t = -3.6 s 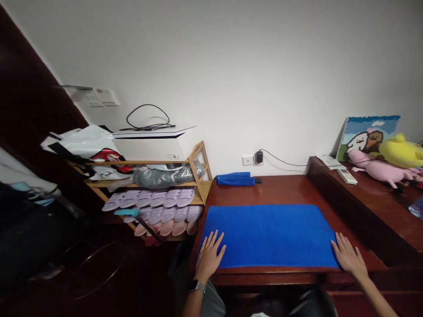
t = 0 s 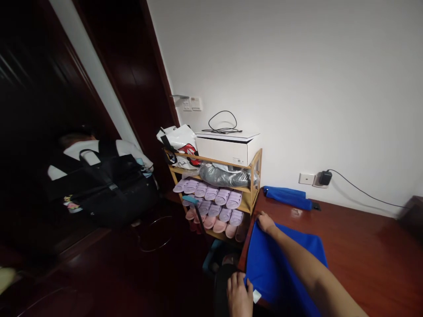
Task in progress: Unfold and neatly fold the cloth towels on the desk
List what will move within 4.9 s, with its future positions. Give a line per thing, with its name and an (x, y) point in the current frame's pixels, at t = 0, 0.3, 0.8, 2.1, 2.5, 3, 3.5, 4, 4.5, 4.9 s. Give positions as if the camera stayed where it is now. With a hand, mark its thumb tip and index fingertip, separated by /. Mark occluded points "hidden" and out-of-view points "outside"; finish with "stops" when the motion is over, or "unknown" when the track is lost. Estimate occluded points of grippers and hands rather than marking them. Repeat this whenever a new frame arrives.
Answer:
blue cloth towel: (283, 266) (294, 271) (335, 271) (339, 290) (323, 273) (327, 288) (327, 286) (324, 281) stops
left hand: (242, 280)/(246, 276) (244, 282)/(250, 280) (274, 243)/(273, 247) (299, 225)/(301, 223) (309, 279)/(307, 260) (322, 281)/(322, 270) (318, 282)/(312, 260) (325, 270)/(320, 253) (316, 246)/(310, 234) (289, 234)/(283, 223)
right hand: (258, 221)/(254, 220) (277, 219)/(276, 217) (411, 253)/(391, 244) (362, 237)/(356, 228) (333, 288)/(339, 273) (351, 282)/(355, 268) (348, 266)/(346, 252) (345, 258)/(347, 247) stops

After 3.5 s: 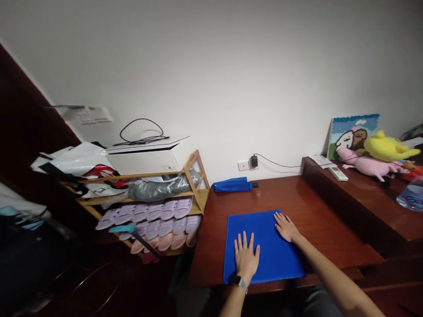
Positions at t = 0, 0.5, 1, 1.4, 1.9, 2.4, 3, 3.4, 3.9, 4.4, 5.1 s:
left hand: (257, 246)/(252, 232) (259, 235)/(257, 223) (254, 219)/(251, 212) (236, 219)/(231, 213) (242, 217)/(239, 209) (256, 219)/(251, 210) (233, 220)/(230, 212) (268, 217)/(265, 208) (234, 219)/(230, 211) (236, 219)/(231, 210) (269, 218)/(266, 210)

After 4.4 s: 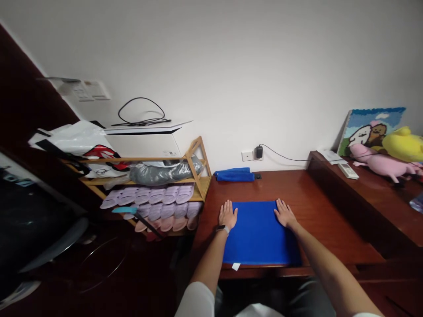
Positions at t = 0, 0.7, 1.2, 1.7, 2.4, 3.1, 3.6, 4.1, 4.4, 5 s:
left hand: (236, 210)/(232, 201) (270, 211)/(267, 202) (235, 210)/(231, 202) (269, 220)/(268, 210) (237, 224)/(230, 213) (281, 234)/(276, 221) (234, 235)/(229, 223) (274, 243)/(271, 227) (261, 245)/(257, 230) (220, 242)/(217, 231)
right hand: (275, 210)/(278, 202) (274, 211)/(276, 202) (275, 210)/(277, 202) (279, 222)/(280, 212) (280, 223)/(282, 213) (281, 230)/(281, 219) (283, 232)/(284, 221) (283, 244)/(283, 231) (283, 244)/(284, 230) (277, 241)/(278, 228)

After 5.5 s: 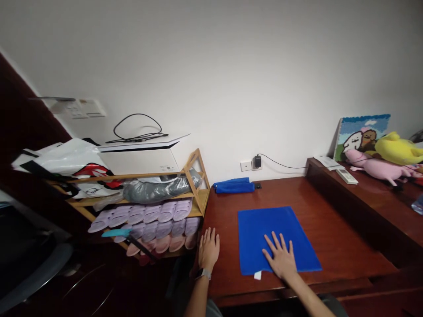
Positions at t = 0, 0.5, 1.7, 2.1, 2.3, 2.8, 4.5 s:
blue cloth towel: (273, 238) (289, 202) (292, 196) stops
blue cloth towel: (233, 183) (233, 183) (232, 189) (235, 234) (237, 247) (237, 249) (258, 268)
left hand: (216, 238)/(214, 230) (215, 238)/(214, 231) (216, 240)/(214, 232) (215, 238)/(216, 231) (222, 243)/(224, 240) (245, 280)/(246, 266) (225, 239)/(220, 238)
right hand: (264, 250)/(265, 235) (283, 212)/(284, 203) (247, 192)/(248, 192) (254, 254)/(249, 251) (257, 275)/(251, 275) (256, 265)/(250, 259) outside

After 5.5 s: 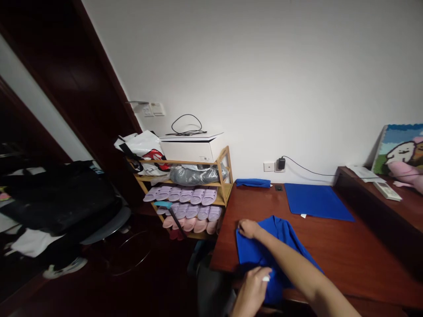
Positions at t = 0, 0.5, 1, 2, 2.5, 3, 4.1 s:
blue cloth towel: (274, 249) (275, 194) (287, 237) (289, 241) (294, 251) (293, 245) (293, 245)
left hand: (264, 279)/(275, 272) (195, 204)/(199, 199) (209, 199)/(211, 198) (225, 259)/(230, 255) (224, 271)/(228, 267) (241, 220)/(241, 213) (240, 220)/(236, 210)
right hand: (236, 224)/(242, 227) (394, 175)/(387, 178) (394, 192)/(389, 196) (392, 279)/(386, 278) (405, 299)/(400, 297) (324, 233)/(322, 225) (290, 222)/(291, 214)

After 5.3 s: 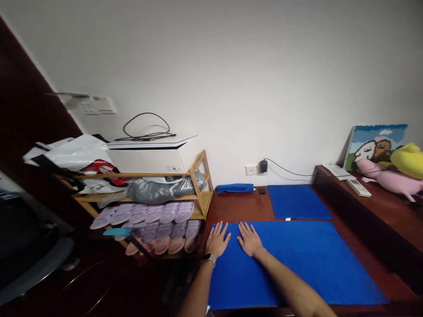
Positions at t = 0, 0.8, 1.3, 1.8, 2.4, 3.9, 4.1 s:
left hand: (229, 233)/(227, 223) (226, 230)/(222, 221) (225, 232)/(222, 222) (225, 231)/(222, 220) (225, 231)/(222, 221) (225, 235)/(223, 223) (232, 257)/(231, 242)
right hand: (236, 236)/(237, 224) (321, 230)/(324, 222) (277, 226)/(275, 215) (299, 230)/(298, 220) (325, 226)/(327, 222) (297, 233)/(296, 223) (255, 257)/(253, 240)

